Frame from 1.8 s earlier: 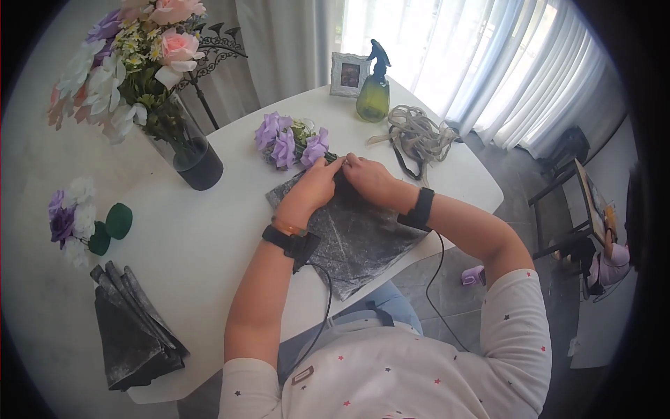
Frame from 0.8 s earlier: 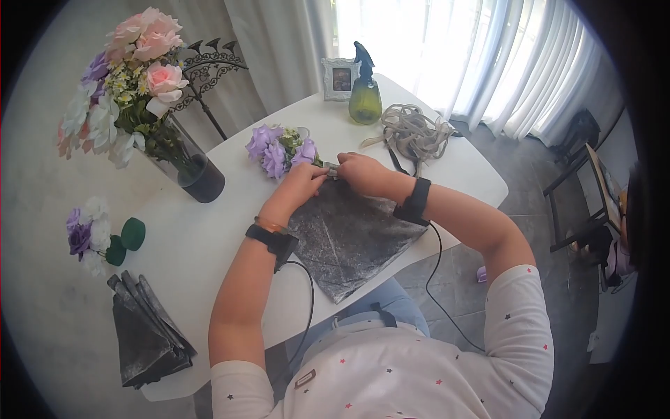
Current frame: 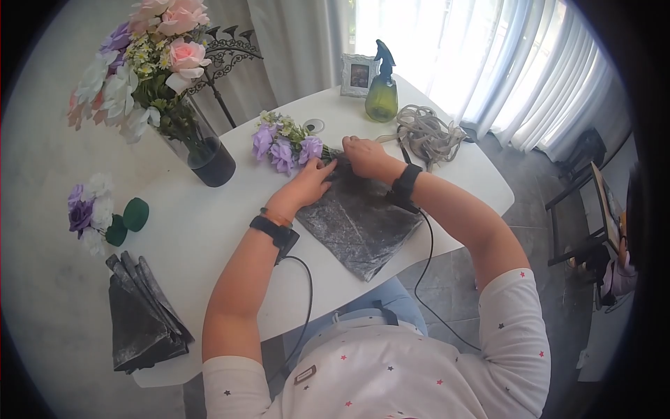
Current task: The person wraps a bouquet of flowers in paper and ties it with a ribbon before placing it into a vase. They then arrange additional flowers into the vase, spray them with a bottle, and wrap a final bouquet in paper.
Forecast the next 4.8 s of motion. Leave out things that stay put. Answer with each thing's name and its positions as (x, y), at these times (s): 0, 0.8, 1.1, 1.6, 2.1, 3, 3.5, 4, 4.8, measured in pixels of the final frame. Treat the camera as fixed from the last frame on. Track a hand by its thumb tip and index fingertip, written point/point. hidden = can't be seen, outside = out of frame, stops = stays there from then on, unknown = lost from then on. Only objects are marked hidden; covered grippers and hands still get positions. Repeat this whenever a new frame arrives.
purple rose and daisy bouquet: (290, 145) (288, 148) (287, 149) (282, 150) (274, 153) (265, 173) (260, 150) outside outside
dark gray wrapping paper sheet: (359, 215) (356, 218) (355, 219) (356, 217) (356, 225) (354, 227) (354, 215) (317, 144) (371, 109)
left hand: (329, 186)/(336, 163) (329, 187)/(331, 160) (327, 191)/(333, 162) (325, 192)/(329, 172) (328, 167)/(333, 161) (328, 183)/(332, 175) (326, 165)/(333, 156) (221, 96)/(189, 80) (246, 92)/(266, 91)
right hand: (356, 162)/(352, 150) (354, 166)/(348, 158) (357, 166)/(354, 162) (357, 172)/(355, 165) (356, 178)/(355, 170) (362, 185)/(358, 179) (357, 169)/(354, 159) (347, 97)/(344, 88) (342, 91)/(311, 106)

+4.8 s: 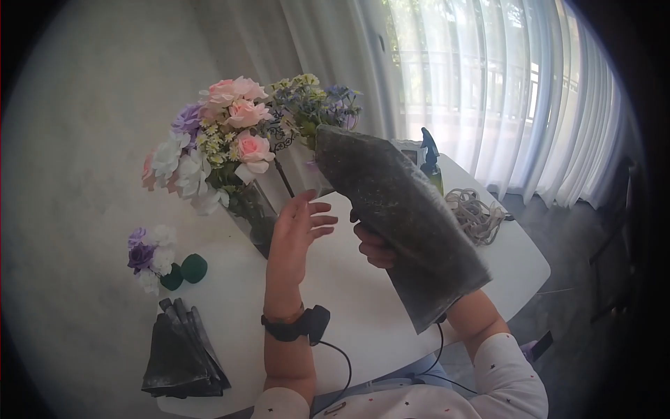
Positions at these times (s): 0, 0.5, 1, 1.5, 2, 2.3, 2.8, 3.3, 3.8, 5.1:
purple rose and daisy bouquet: (312, 110) (286, 136) (312, 140) (310, 146) (252, 163) (239, 161) (270, 151) (282, 138) (273, 143) (298, 154)
dark gray wrapping paper sheet: (408, 220) (379, 234) (372, 245) (372, 244) (357, 231) (350, 233) (361, 228) (359, 224) (358, 239) (364, 250)
left hand: (306, 202)/(322, 196) (318, 199)/(321, 188) (348, 209)/(337, 202) (325, 200)/(324, 190) (285, 206)/(302, 197) (272, 212)/(292, 192) (302, 204)/(327, 187) (315, 206)/(312, 189) (299, 210)/(312, 194) (311, 208)/(337, 195)
right hand: (385, 204)/(359, 217) (404, 206)/(390, 209) (383, 199)/(390, 190) (384, 199)/(394, 204) (404, 213)/(398, 199) (388, 204)/(392, 207) (390, 202)/(394, 201) (396, 205)/(395, 197) (380, 208)/(383, 204) (368, 211)/(380, 203)

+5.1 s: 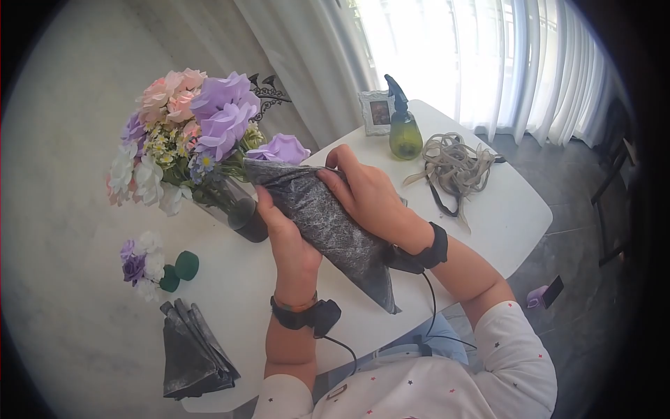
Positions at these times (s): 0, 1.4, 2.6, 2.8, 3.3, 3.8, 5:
purple rose and daisy bouquet: (232, 134) (222, 79) (154, 222) (151, 216) (146, 212) (150, 183) (324, 45)
dark gray wrapping paper sheet: (327, 222) (331, 187) (275, 211) (276, 217) (277, 212) (290, 233) (316, 209)
left hand: (259, 187)/(287, 166) (303, 185)/(304, 169) (233, 195)/(236, 183) (235, 197)/(236, 188) (239, 204)/(249, 196) (226, 245)/(270, 193) (279, 200)/(309, 180)
right hand: (322, 177)/(336, 166) (341, 174)/(327, 145) (327, 231)/(279, 214) (326, 227)/(288, 211) (330, 172)/(327, 155) (314, 213)/(304, 221) (326, 222)/(304, 195)

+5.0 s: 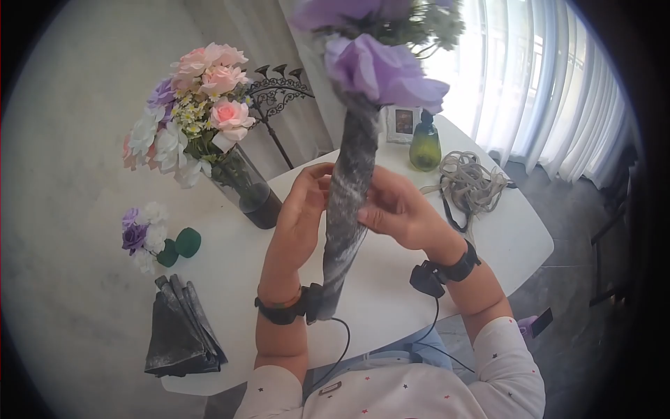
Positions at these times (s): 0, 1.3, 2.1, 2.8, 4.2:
purple rose and daisy bouquet: (382, 47) (344, 26) (325, 9) (378, 24) (388, 51)
dark gray wrapping paper sheet: (348, 199) (357, 166) (311, 164) (344, 161) (358, 156)
sheer beige ribbon: hidden hidden (493, 165) (479, 129) (319, 168)
left hand: (314, 184)/(343, 171) (343, 174)/(369, 181) (312, 195)/(311, 194) (342, 189)/(341, 179) (328, 179)/(341, 191)
right hand: (357, 213)/(338, 184) (358, 182)/(364, 181) (485, 154)/(491, 161) (480, 121)/(470, 120) (353, 199)/(338, 178)

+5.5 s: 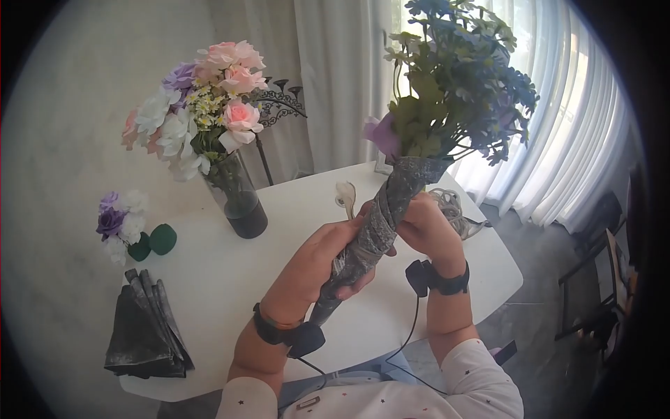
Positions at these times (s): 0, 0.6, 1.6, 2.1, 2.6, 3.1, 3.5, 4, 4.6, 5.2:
purple rose and daisy bouquet: (452, 92) (444, 120) (362, 90) (485, 123) (401, 84) (456, 128) (439, 121) (362, 107) (383, 99) (387, 91)
dark gray wrapping paper sheet: (375, 230) (375, 204) (325, 188) (392, 247) (359, 205) (379, 210) (376, 195) (324, 182) (333, 181) (335, 182)
sheer beige ribbon: (353, 213) (360, 214) (333, 210) (382, 255) (357, 206) (361, 209) (363, 246) (366, 208) (353, 216) (351, 220)
left hand: (354, 221)/(381, 249) (353, 210)/(361, 203) (306, 181)/(321, 199) (367, 227)/(387, 261) (341, 195)/(355, 199) (369, 224)/(370, 202) (354, 208)/(360, 188) (309, 185)/(314, 180) (318, 187)/(321, 177) (313, 186)/(317, 178)
right hand: (380, 221)/(373, 211) (406, 240)/(398, 226) (386, 271)/(368, 262) (408, 199)/(405, 189) (390, 214)/(386, 187) (390, 219)/(393, 190) (392, 248)/(395, 241) (443, 274)/(435, 227) (380, 265)/(367, 209) (350, 206)/(356, 197)

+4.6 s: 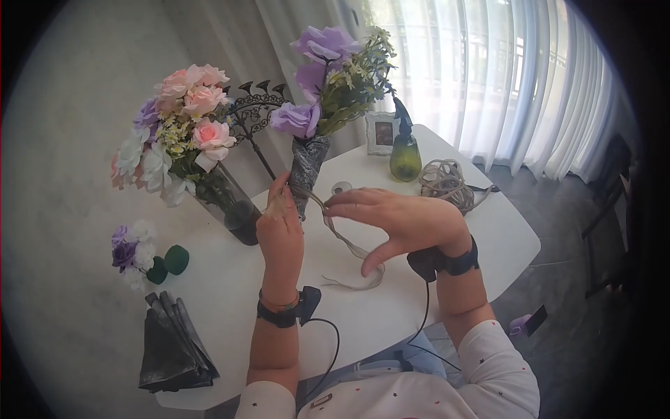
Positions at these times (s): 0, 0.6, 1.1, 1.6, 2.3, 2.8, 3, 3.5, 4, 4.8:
purple rose and daisy bouquet: (335, 84) (336, 75) (243, 57) (381, 69) (426, 121) (332, 97) (281, 82) (423, 81) (379, 74) (401, 91)
dark gray wrapping paper sheet: (303, 180) (303, 181) (267, 202) (350, 216) (346, 219) (308, 176) (274, 196) (368, 236) (337, 189) (350, 186)
sheer beige ribbon: (326, 213) (325, 217) (285, 200) (345, 223) (339, 210) (311, 207) (290, 187) (360, 234) (311, 198) (326, 196)
left hand: (286, 190)/(291, 178) (279, 191)/(287, 180) (256, 200)/(281, 216) (326, 204)/(350, 198) (342, 220)/(342, 200) (293, 189)/(300, 189) (255, 184)/(277, 192) (340, 213)/(377, 227) (324, 204)/(328, 184) (325, 203)/(334, 196)
right hand: (361, 259)/(336, 203) (317, 204)/(324, 192) (344, 187)/(344, 186) (353, 192)/(351, 184) (350, 207)/(327, 185) (360, 234)/(333, 219) (350, 211)/(337, 194) (353, 210)/(343, 194) (390, 192)/(380, 182) (352, 207)/(352, 209)

